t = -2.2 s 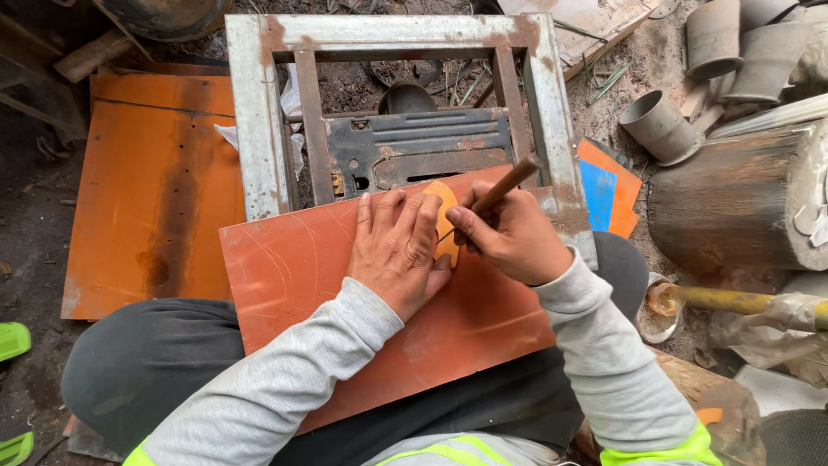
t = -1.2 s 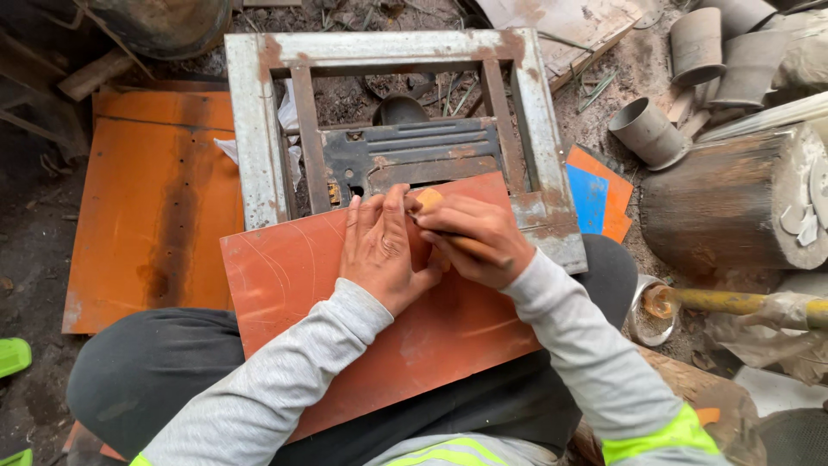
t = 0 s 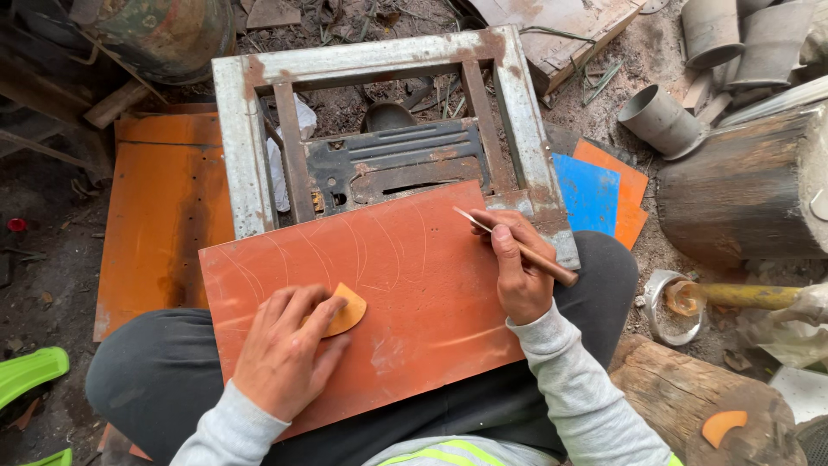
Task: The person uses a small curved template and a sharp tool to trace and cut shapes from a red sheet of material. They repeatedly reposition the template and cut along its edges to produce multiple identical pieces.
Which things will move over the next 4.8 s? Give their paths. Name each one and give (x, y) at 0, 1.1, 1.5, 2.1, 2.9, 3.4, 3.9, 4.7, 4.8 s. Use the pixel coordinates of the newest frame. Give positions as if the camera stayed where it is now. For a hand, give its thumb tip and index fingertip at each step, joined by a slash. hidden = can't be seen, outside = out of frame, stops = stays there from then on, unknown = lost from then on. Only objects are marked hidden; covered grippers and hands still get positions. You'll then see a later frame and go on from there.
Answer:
red rectangular sheet: (365, 306) (349, 304) (349, 305) (346, 306) (346, 305) (346, 305) (347, 306) (348, 303) (351, 296)
wooden-handled scribing tool: (520, 249) (446, 210) (443, 216) (448, 219) (446, 225) (448, 226) (457, 226) (472, 204) (489, 201)
left hand: (341, 339)/(336, 298) (364, 302)/(354, 255) (364, 303)/(354, 256) (365, 305)/(355, 256) (366, 304)/(354, 256) (364, 306)/(354, 257) (364, 306)/(354, 257) (363, 319)/(352, 258) (357, 324)/(353, 267)
right hand: (495, 228)/(475, 220) (413, 210)/(403, 213) (410, 212)/(399, 215) (415, 216)/(404, 219) (413, 222)/(405, 225) (416, 223)/(408, 227) (425, 225)/(419, 231) (442, 203)/(431, 207) (457, 186)/(446, 191)

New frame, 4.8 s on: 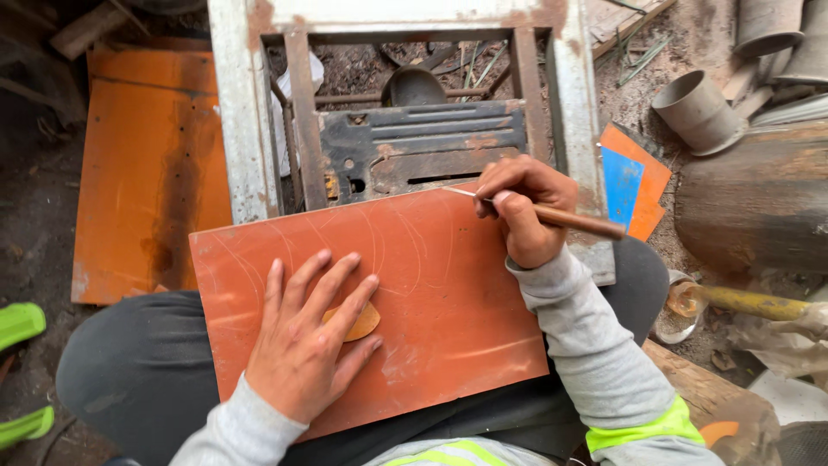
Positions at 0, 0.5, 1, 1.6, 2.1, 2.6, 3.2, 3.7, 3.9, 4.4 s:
red rectangular sheet: (366, 308) (389, 306) (390, 301) (385, 307) (385, 306) (383, 304) stops
curved orange template: (358, 320) (454, 270) (487, 223) (485, 227) (485, 224) (481, 224) stops
wooden-handled scribing tool: (540, 214) (602, 272) (515, 288) (512, 281) (509, 280) stops
left hand: (371, 338)/(370, 275) (445, 263)/(443, 256) (409, 188)/(415, 172) (453, 191)/(465, 179) (453, 188)/(469, 177) (450, 181)/(467, 172) (457, 185)/(464, 175) (453, 181)/(462, 173) (443, 169)/(462, 163) (456, 187)/(465, 175)
right hand: (501, 191)/(487, 196) (583, 236)/(557, 226) (497, 267)/(508, 244) (484, 274)/(495, 239) (481, 268)/(488, 240) (479, 271)/(485, 243) stops

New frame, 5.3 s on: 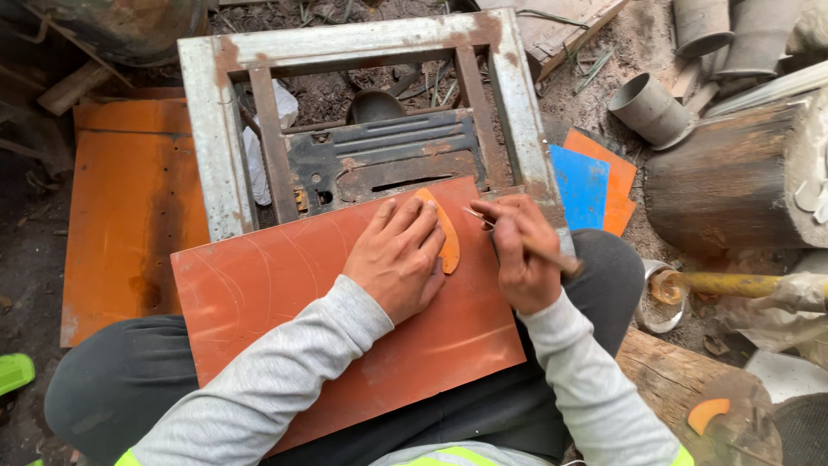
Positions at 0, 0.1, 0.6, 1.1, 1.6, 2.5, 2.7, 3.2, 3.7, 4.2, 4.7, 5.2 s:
curved orange template: (444, 232) (447, 230) (446, 226) (445, 229) (447, 238) (447, 235) (445, 228) (429, 215) (413, 205) (423, 211) (429, 227) (422, 226)
wooden-handled scribing tool: (527, 243) (528, 209) (501, 200) (499, 201) (491, 210) (485, 317) (492, 318) (530, 185) (422, 133) (471, 119) (467, 210) (451, 185)
left hand: (438, 264)/(437, 223) (439, 268)/(439, 225) (439, 268)/(438, 224) (438, 268)/(436, 224) (440, 268)/(436, 227) (433, 257)/(437, 240) (433, 258)/(438, 236) (439, 266)/(437, 242) (442, 263)/(436, 246) (438, 263)/(436, 240) (438, 271)/(423, 197) (439, 269)/(415, 188)
right hand: (494, 220)/(475, 208) (510, 184)/(477, 190) (466, 189)/(455, 188) (462, 191)/(450, 190) (461, 193)/(450, 196) (457, 294)/(445, 286) (462, 294)/(454, 287) (480, 190)/(477, 190) (405, 171)/(413, 168) (452, 154)/(457, 156) (438, 238)/(438, 240) (433, 226)/(433, 211)

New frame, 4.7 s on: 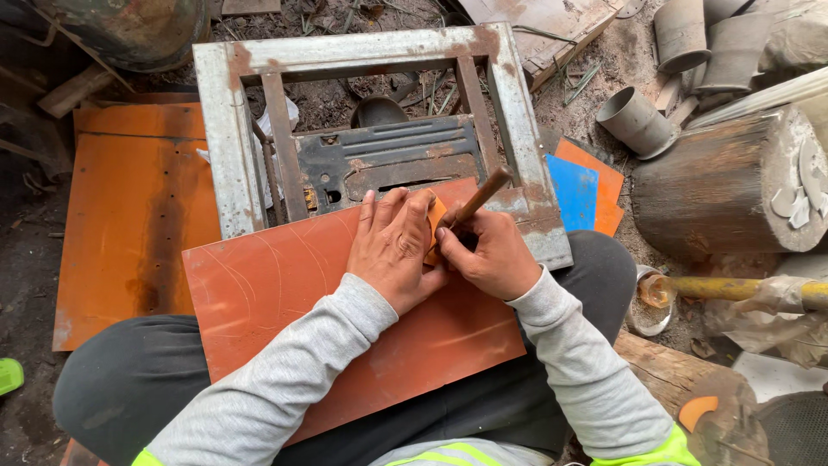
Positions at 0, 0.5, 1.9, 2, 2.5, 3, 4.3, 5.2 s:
curved orange template: (435, 223) (428, 222) (433, 214) (433, 220) (443, 237) (354, 291) (464, 207) (462, 213)
wooden-handled scribing tool: (471, 207) (455, 184) (460, 266) (457, 274) (533, 260) (533, 273) (497, 276) (495, 273)
left hand: (442, 266)/(430, 194) (443, 263)/(422, 186) (434, 264)/(418, 187) (435, 259)/(420, 186) (448, 272)/(439, 200) (360, 332)/(363, 262) (427, 185)/(444, 163) (435, 190)/(453, 173)
right hand: (443, 234)/(443, 236) (439, 222)/(437, 208) (436, 241)/(437, 233) (434, 253)/(444, 246) (495, 235)/(488, 233) (505, 240)/(498, 238) (468, 260)/(483, 229) (467, 256)/(477, 229)

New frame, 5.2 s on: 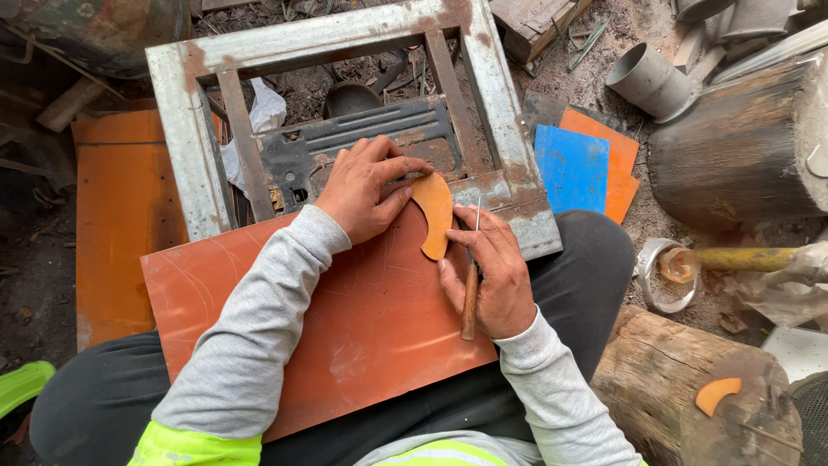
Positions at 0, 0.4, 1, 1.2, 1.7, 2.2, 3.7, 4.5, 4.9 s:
red rectangular sheet: (321, 311) (321, 311) (321, 311) (323, 315) (342, 310) (418, 209) (449, 193) stops
curved orange template: (436, 214) (437, 216) (436, 215) (438, 211) (193, 175) (234, 244) (332, 274) stops
wooden-handled scribing tool: (472, 278) (473, 280) (474, 279) (477, 279) (399, 423) (494, 293) (376, 326) stops
left hand: (407, 191)/(425, 170) (403, 184)/(424, 174) (419, 206)/(425, 177) (419, 212)/(425, 172) (192, 205)/(172, 197) (233, 284)/(219, 277) (302, 267)/(296, 245) (304, 258)/(295, 260) (292, 263)/(293, 252)
right hand: (442, 261)/(450, 231) (447, 263)/(452, 237) (445, 262)/(456, 235) (448, 261)/(460, 236) (370, 403)/(353, 343) (456, 292)/(462, 252) (348, 316)/(339, 286) (344, 314)/(335, 281) (344, 311)/(336, 278)

